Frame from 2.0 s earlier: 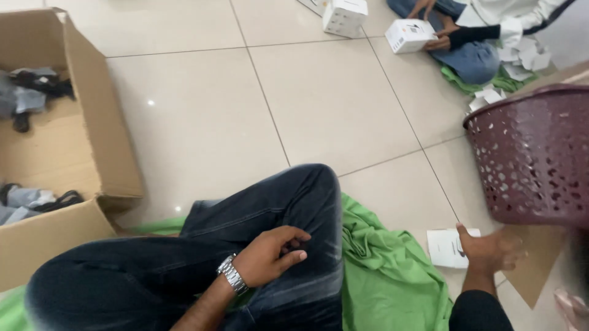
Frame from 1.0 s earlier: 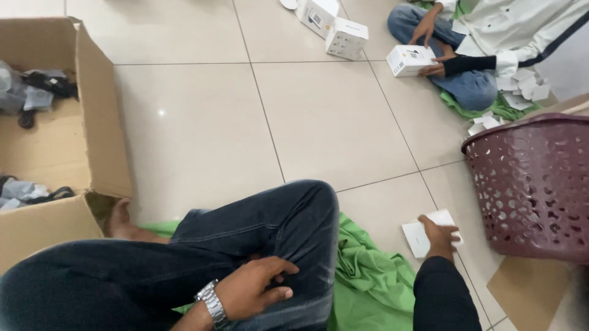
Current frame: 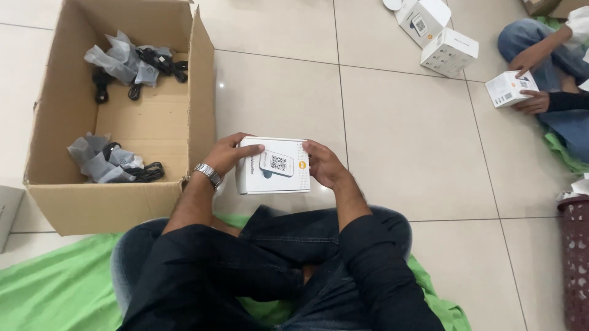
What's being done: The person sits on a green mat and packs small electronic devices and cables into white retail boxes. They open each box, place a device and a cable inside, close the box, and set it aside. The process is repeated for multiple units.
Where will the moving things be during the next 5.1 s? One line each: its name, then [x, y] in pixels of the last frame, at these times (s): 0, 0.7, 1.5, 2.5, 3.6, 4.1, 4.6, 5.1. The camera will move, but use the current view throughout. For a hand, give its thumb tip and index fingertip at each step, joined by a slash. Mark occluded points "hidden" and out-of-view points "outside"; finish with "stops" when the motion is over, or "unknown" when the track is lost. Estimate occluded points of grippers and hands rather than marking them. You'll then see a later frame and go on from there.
white folded cardboard insert: hidden hidden hidden [275, 158] [268, 150] [323, 161] [327, 167] [327, 167]
left hand: [261, 151]/[257, 141] [259, 148]/[244, 147] [253, 160]/[256, 158] [262, 171]/[247, 164] [255, 180]/[239, 159] [254, 178]/[246, 158] [268, 182]/[249, 163] [122, 132]/[119, 131]
right hand: [305, 142]/[294, 146] [312, 139]/[300, 149] [282, 200]/[268, 154] [292, 133]/[294, 134] [277, 169]/[279, 134] [313, 169]/[345, 152] [277, 176]/[273, 162] [218, 152]/[213, 145]

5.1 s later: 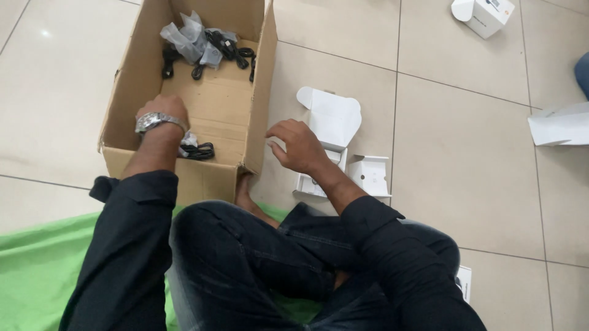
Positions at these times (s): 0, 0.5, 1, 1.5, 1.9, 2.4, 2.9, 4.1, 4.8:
white retail box with QR code print: [323, 164] [323, 164] [323, 164] [323, 164] [323, 164] [323, 164] [323, 164] [313, 157] [311, 158]
small adapter in translucent bag: hidden hidden [167, 135] [172, 102] [308, 166] [306, 161] [321, 164] [310, 167] [308, 161]
coiled black cable: hidden hidden hidden [170, 85] [315, 150] [326, 150] hidden [302, 162] hidden
left hand: [179, 109]/[175, 107] [162, 131]/[160, 123] [167, 133]/[171, 123] [167, 105]/[176, 83] [293, 164]/[319, 146] [297, 161]/[309, 148] [310, 161]/[313, 147] [294, 167]/[294, 164] [294, 165]/[292, 167]
right hand: [272, 145]/[268, 137] [226, 146]/[221, 142] [261, 173]/[253, 168] [322, 162]/[319, 154] [322, 157]/[318, 149] [328, 158]/[328, 148] [320, 180]/[331, 151] [317, 177]/[318, 137] [313, 169]/[315, 134]

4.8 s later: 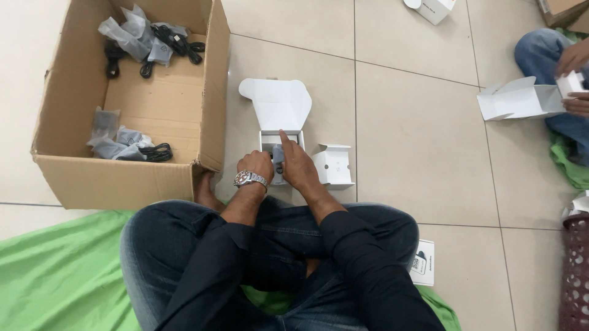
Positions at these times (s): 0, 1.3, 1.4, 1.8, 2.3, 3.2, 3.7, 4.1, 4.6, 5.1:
white folded cardboard insert: [333, 165] [339, 159] [337, 147] [291, 148] [291, 147] [279, 145] [280, 144] [284, 151] stops
left hand: [265, 161]/[264, 164] [270, 160]/[272, 148] [269, 148]/[270, 132] [272, 159]/[283, 118] [276, 166]/[277, 129] [270, 158]/[268, 123] [271, 155]/[265, 119] [262, 104]/[237, 104] [263, 98]/[252, 87] [281, 162]/[278, 124]
right hand: [283, 164]/[282, 129] [327, 175]/[358, 157] [327, 166]/[357, 146] [305, 170]/[294, 129] [307, 170]/[291, 130] [293, 162]/[286, 131] [292, 161]/[298, 113] [300, 108]/[318, 99] [307, 126]/[310, 104] [305, 158]/[309, 122]

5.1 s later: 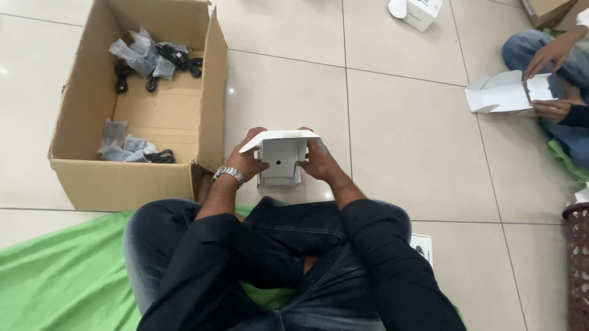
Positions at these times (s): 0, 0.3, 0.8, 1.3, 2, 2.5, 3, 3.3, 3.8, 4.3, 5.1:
white retail box with QR code print: [280, 160] [278, 163] [274, 162] [272, 171] [282, 159] [283, 153] [285, 144] [284, 142] [284, 152] [284, 154] [280, 143]
left hand: [271, 168]/[267, 133] [264, 167]/[265, 133] [239, 168]/[233, 166] [251, 153]/[243, 148] [264, 167]/[258, 169] [266, 162]/[260, 165] [267, 152]/[263, 159] [266, 149]/[261, 156] [264, 154]/[258, 151] [268, 150]/[258, 148] [274, 138]/[257, 136]
right hand: [295, 164]/[296, 130] [295, 173]/[294, 136] [296, 156]/[298, 149] [286, 172]/[301, 152] [295, 170]/[296, 173] [300, 162]/[299, 164] [306, 150]/[302, 160] [306, 147]/[305, 161] [302, 153]/[305, 152] [304, 144]/[309, 141] [300, 136]/[294, 136]

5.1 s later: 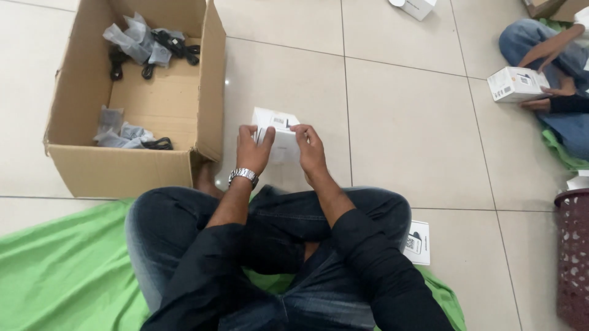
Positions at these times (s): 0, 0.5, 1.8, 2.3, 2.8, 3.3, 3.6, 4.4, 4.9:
white retail box with QR code print: [277, 136] outside hidden hidden [27, 161] stops
white retail box with QR code print: [417, 242] [417, 242] [405, 243] [333, 158] [270, 157] [271, 145] [271, 147] [271, 150] [274, 140]
white folded cardboard insert: hidden hidden hidden hidden hidden hidden hidden [270, 154] [273, 139]
left hand: [271, 131]/[254, 129] outside [374, 227]/[372, 220] [300, 167]/[286, 155] [253, 150]/[242, 145] [252, 139]/[246, 143] [254, 140]/[241, 135] [249, 147]/[241, 129] [268, 156]/[255, 134]
right hand: [298, 129]/[292, 129] [33, 179]/[34, 134] [385, 252]/[423, 232] [349, 173]/[355, 138] [286, 161]/[303, 139] [295, 151]/[297, 149] [294, 158]/[303, 159] [290, 110]/[273, 114] [286, 153]/[274, 128]

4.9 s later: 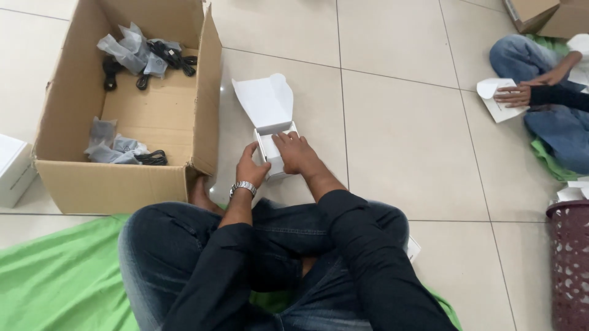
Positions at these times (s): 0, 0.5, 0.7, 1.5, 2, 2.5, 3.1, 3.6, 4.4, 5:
white retail box with QR code print: [276, 149] [275, 162] [274, 160] [274, 160] [278, 158] stops
white folded cardboard insert: [274, 147] [276, 138] [319, 132] [328, 155] stops
small adapter in translucent bag: [156, 64] [156, 64] [156, 64] [156, 64] [156, 64] [159, 67] [234, 81] [312, 137] [291, 153] [271, 159]
coiled black cable: [143, 82] [143, 82] [143, 82] [143, 82] [143, 82] [173, 96] [217, 116] [278, 146] [274, 163] [267, 162]
left hand: [268, 164]/[255, 142] [256, 163]/[250, 142] [256, 166]/[248, 141] [266, 171]/[249, 140] [160, 103]/[158, 91] [156, 99]/[165, 80] [209, 116]/[225, 95] [265, 154]/[282, 127] [268, 175]/[267, 151] [259, 169]/[259, 164]
right hand: [287, 162]/[275, 137] [291, 161]/[289, 124] [313, 148]/[329, 119] [271, 174]/[270, 158] [215, 128]/[213, 120] [193, 124]/[192, 119] [237, 125]/[241, 81] [294, 147]/[301, 135] [284, 164]/[283, 146] [278, 169]/[270, 152]

